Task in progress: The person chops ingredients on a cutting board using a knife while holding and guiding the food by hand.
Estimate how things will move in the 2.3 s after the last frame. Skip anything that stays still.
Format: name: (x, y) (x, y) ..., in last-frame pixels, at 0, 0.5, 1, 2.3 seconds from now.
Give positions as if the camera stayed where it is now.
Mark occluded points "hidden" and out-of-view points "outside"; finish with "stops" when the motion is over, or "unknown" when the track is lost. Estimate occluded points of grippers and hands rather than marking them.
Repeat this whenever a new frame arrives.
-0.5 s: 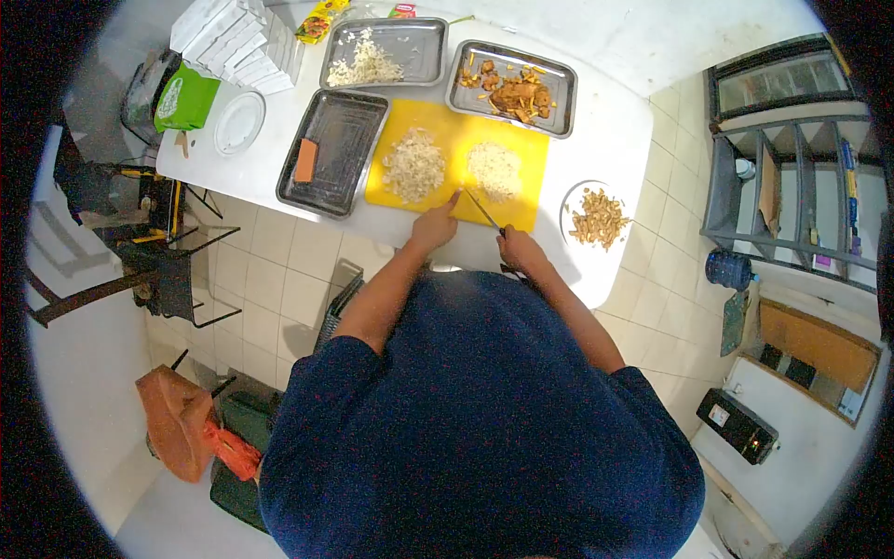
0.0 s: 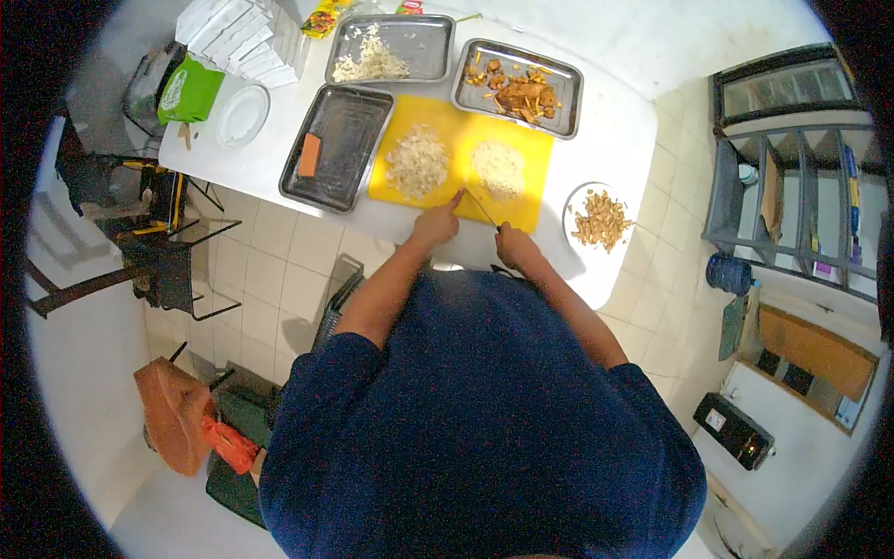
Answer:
kitchen knife with black handle: (485, 211) (479, 205) (483, 208) (501, 202)

